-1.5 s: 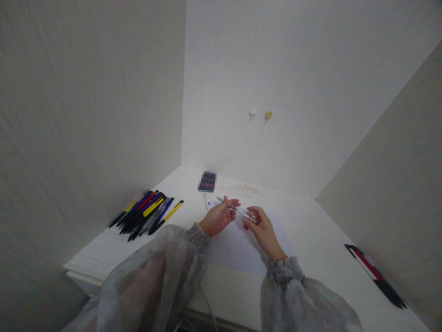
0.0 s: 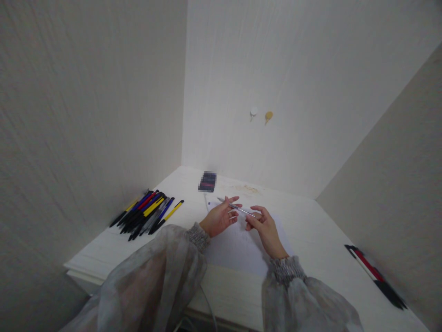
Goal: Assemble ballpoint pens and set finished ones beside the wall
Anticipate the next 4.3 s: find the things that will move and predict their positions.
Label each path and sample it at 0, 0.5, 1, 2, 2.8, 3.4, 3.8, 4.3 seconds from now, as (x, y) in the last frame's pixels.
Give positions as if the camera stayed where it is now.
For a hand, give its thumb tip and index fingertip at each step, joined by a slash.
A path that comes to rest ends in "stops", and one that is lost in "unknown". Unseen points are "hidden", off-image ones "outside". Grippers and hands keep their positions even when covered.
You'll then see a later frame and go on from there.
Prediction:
silver ballpoint pen: (238, 208) (238, 207) (239, 208) (252, 207) (263, 220) (261, 219) (267, 224) (271, 228)
left hand: (228, 197)/(239, 198) (229, 198)/(240, 198) (232, 200)/(242, 199) (239, 210)/(245, 211) (247, 222)/(250, 234) (248, 234)/(244, 236) (245, 218)/(246, 226) (235, 214)/(234, 218)
right hand: (251, 214)/(249, 213) (253, 213)/(252, 213) (254, 213)/(251, 219) (270, 208)/(268, 206) (286, 208)/(277, 211) (276, 205)/(270, 211) (283, 207)/(276, 212) (288, 211)/(282, 213)

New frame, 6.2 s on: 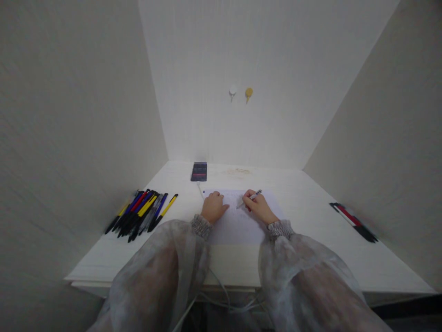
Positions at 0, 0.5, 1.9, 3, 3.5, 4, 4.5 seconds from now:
silver ballpoint pen: (249, 199) (253, 200) (273, 200) (287, 193) (302, 190) (321, 189) (324, 200)
right hand: (245, 198)/(246, 202) (249, 199)/(250, 204) (260, 199)/(262, 208) (305, 181)/(292, 198) (303, 181)/(298, 192) (316, 186)/(316, 188) (319, 198)/(314, 197)

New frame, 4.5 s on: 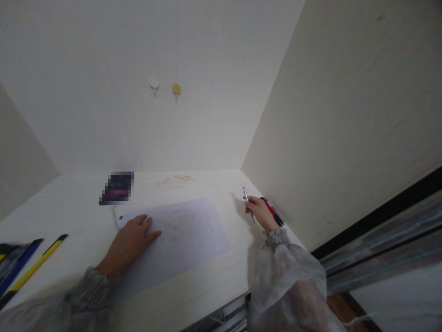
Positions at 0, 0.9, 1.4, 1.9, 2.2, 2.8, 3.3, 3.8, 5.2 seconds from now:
silver ballpoint pen: (249, 205) (262, 210) (263, 212) stops
yellow pen barrel: (40, 263) (40, 263) (40, 263) (40, 263) (40, 263) (40, 263) (47, 255) (54, 247) (165, 209)
black pen grip and tip: (6, 300) (6, 300) (6, 300) (6, 300) (6, 300) (6, 300) hidden hidden (146, 204)
left hand: (158, 230)/(152, 220) (158, 230)/(153, 220) (158, 230)/(153, 220) (158, 231)/(152, 221) (157, 232)/(152, 221) (153, 227)/(148, 217) (63, 240)/(55, 243) (50, 248)/(42, 253) (120, 210)/(124, 203)
right hand: (246, 202)/(243, 200) (262, 208)/(263, 208) (262, 208)/(260, 208) (252, 208)/(250, 207) (212, 208)/(209, 207) (171, 221)/(167, 221) (168, 223)/(163, 224) (166, 225)/(161, 226) (175, 209)/(173, 212)

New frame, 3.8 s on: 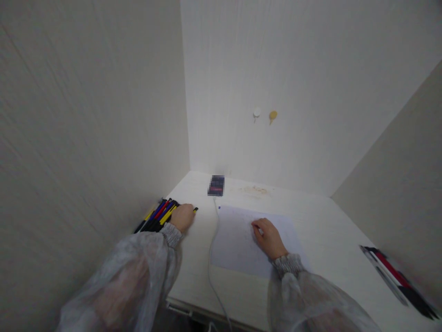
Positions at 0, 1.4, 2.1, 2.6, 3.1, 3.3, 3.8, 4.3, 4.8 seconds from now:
yellow pen barrel: (193, 212) (255, 213) (247, 216) (248, 216) (250, 218) stops
left hand: (195, 212)/(191, 213) (231, 203)/(230, 199) (229, 203)/(231, 204) stops
right hand: (256, 227)/(251, 226) (266, 216)/(262, 218) (257, 219)/(256, 219) (258, 221)/(254, 218) (263, 216)/(256, 219) (260, 220)/(259, 219) (260, 217)/(254, 221) (257, 220)/(253, 222) (256, 225)/(256, 223)

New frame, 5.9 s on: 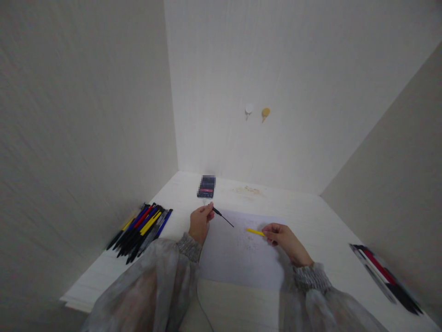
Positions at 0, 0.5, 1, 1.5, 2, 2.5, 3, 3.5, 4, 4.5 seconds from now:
yellow pen barrel: (260, 234) (265, 235) (266, 236) (266, 236) (266, 236) (266, 235) (267, 234) (277, 238) (283, 239) (281, 233)
black pen grip and tip: (216, 211) (220, 213) (232, 226) (224, 227) hidden hidden hidden (222, 237) stops
thin ink refill: (225, 219) (229, 222) (239, 240) (249, 236) (247, 248) (252, 247) stops
left hand: (213, 204)/(213, 209) (217, 206)/(216, 210) (231, 216)/(230, 221) (229, 217)/(224, 220) (239, 227)/(236, 231) (237, 233)/(231, 237) (235, 234)/(229, 236) (227, 228)/(220, 225) stops
right hand: (264, 232)/(264, 233) (268, 238)/(267, 240) (242, 234)/(240, 237) (247, 236)/(245, 239) (241, 236)/(240, 236) (250, 239)/(249, 235) (262, 232)/(264, 232) (277, 238)/(275, 238) (285, 238)/(284, 241) (286, 234)/(283, 234)

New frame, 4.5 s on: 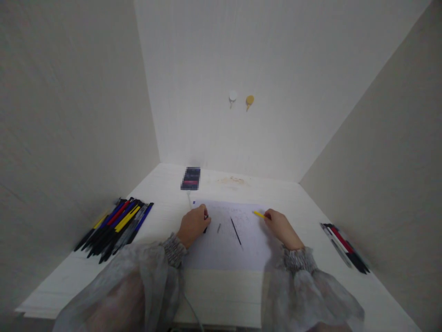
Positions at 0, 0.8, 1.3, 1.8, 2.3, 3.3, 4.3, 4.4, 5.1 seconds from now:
yellow pen barrel: (263, 218) (255, 223) hidden hidden hidden (261, 229) stops
left hand: (210, 218)/(207, 216) (218, 220)/(214, 223) (221, 229)/(216, 230) (221, 228)/(216, 230) (221, 227)/(216, 230) (193, 194)/(188, 203) (227, 232)/(220, 226) (226, 232)/(221, 227) (223, 225)/(222, 226)
right hand: (268, 218)/(265, 219) (254, 222)/(253, 225) (252, 221)/(249, 222) (254, 221)/(252, 223) (255, 219)/(253, 222) (293, 200)/(289, 206) (236, 233)/(239, 233) (236, 233)/(240, 233) (241, 229)/(240, 230)

